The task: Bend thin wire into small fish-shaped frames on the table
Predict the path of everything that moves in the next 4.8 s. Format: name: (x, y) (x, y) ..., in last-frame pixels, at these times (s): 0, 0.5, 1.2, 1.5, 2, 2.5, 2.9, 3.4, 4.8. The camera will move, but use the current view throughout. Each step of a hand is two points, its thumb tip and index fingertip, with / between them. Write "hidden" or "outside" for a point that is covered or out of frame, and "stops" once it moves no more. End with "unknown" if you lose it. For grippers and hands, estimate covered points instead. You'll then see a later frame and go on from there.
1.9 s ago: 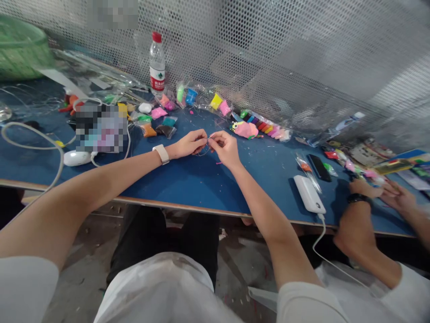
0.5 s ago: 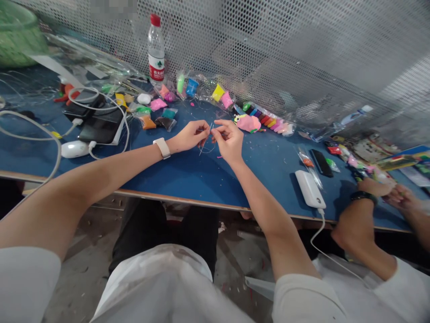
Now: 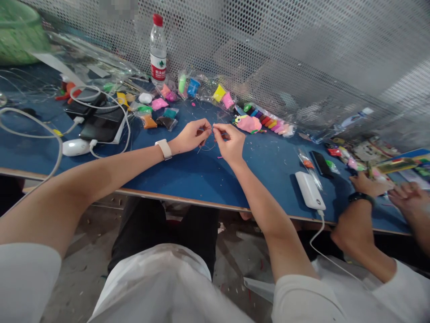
left hand: (210, 131)/(207, 135) (208, 133)/(207, 136) (210, 130)/(208, 132) (210, 130)/(208, 133) (217, 130)/(209, 133) (219, 132)/(209, 135) (209, 132)/(207, 134) (210, 135)/(208, 137) (207, 140)/(207, 137)
right hand: (214, 127)/(210, 128) (213, 131)/(208, 128) (212, 128)/(216, 122) (212, 128)/(219, 118) (214, 128)/(218, 108) (214, 129)/(218, 108) (211, 128)/(218, 112) (209, 131)/(217, 120) (207, 133)/(212, 131)

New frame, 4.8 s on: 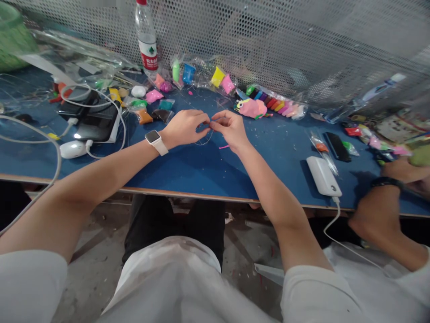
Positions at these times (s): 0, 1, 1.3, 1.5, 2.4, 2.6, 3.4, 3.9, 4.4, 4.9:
thin silver wire frame: (205, 135) (206, 130) (204, 132) (206, 130) (207, 118) (208, 116) (213, 115) stops
left hand: (206, 130)/(207, 127) (208, 120)/(209, 124) (213, 117)/(207, 124) (210, 117)/(208, 122) (209, 103)/(202, 111) (208, 102)/(202, 110) (213, 105)/(205, 110) (212, 105)/(203, 108) (210, 102)/(203, 107) (211, 108)/(203, 112)
right hand: (205, 123)/(211, 121) (208, 122)/(210, 111) (209, 120)/(212, 114) (210, 116)/(213, 120) (201, 130)/(206, 121) (203, 130)/(207, 121) (213, 120)/(212, 124) (212, 113)/(209, 122) (212, 110)/(210, 122) (220, 103)/(211, 120)

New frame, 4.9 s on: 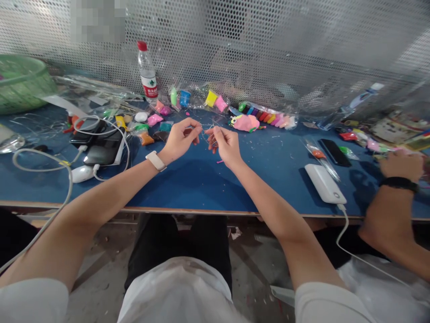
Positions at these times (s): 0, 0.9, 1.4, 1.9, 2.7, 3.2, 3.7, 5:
thin silver wire frame: (207, 134) (208, 141) (212, 145) (215, 143) (210, 141) (207, 145) (207, 142) (211, 147)
left hand: (205, 128)/(199, 132) (201, 138)/(202, 141) (206, 139)/(204, 141) (202, 128)/(198, 132) (207, 133)/(208, 135) (206, 135)/(208, 136) (207, 133)/(207, 134) (214, 139)/(207, 141)
right hand: (212, 125)/(206, 138) (204, 135)/(205, 137) (208, 131)/(210, 138) (209, 127)/(212, 133) (208, 127)/(208, 133) (205, 131)/(210, 134) (205, 131)/(209, 131) (214, 135)/(206, 130)

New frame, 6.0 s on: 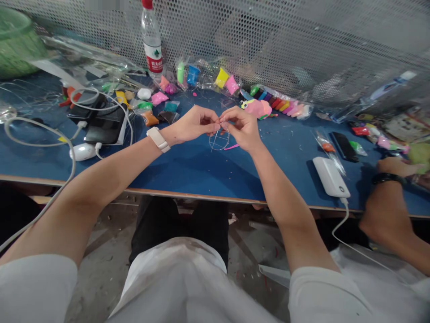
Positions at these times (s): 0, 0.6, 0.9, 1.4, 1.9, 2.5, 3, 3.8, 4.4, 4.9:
thin silver wire frame: (219, 136) (219, 135) (215, 133) (213, 138) (212, 134) (215, 131) (214, 127) (216, 127) (218, 133) (216, 133)
left hand: (227, 130)/(217, 131) (224, 129)/(216, 130) (219, 126)/(214, 127) (219, 132)/(213, 133) (214, 128)/(213, 128) (218, 123)/(216, 124) (212, 117)/(219, 117) (216, 116)/(215, 120) (220, 124)/(217, 126) (217, 121)/(215, 125)
right hand: (222, 125)/(220, 124) (220, 124)/(222, 112) (219, 123)/(219, 110) (215, 132)/(216, 118) (215, 131)/(219, 129) (220, 119)/(220, 114) (221, 111)/(219, 118) (218, 116)/(218, 118) (219, 119)/(221, 122) (215, 119)/(217, 120)

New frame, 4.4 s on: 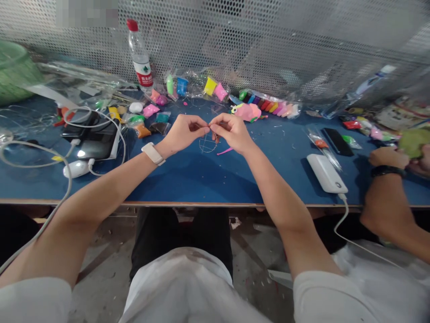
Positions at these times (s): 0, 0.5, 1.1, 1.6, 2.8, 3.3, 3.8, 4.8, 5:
thin silver wire frame: (208, 140) (207, 140) (205, 121) (205, 129) (202, 133) (207, 134) (204, 136) (199, 139) (198, 139)
long white cable with yellow tag: (68, 168) (68, 168) (68, 168) (68, 168) (75, 169) (61, 171) (39, 174) stops
left hand: (210, 131)/(208, 133) (207, 129)/(205, 132) (200, 125)/(196, 126) (208, 132)/(206, 137) (204, 133)/(202, 135) (206, 138)/(206, 140) (208, 135)/(202, 140) (204, 132)/(200, 138) (201, 132)/(199, 138)
right hand: (207, 127)/(210, 129) (204, 127)/(207, 128) (212, 119)/(210, 119) (206, 125)/(208, 125) (66, 270)/(37, 297) unknown

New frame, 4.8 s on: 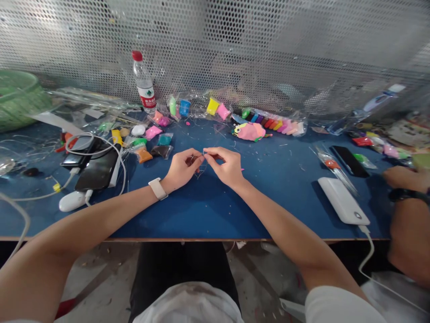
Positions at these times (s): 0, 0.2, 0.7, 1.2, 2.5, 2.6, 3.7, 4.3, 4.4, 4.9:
left hand: (206, 158)/(201, 162) (203, 157)/(201, 162) (202, 158)/(200, 163) (202, 159)/(201, 163) (203, 157)/(201, 157) (203, 157)/(201, 157) (205, 153)/(202, 157) (200, 150)/(201, 150) (200, 151)/(201, 151) (200, 153)/(205, 155)

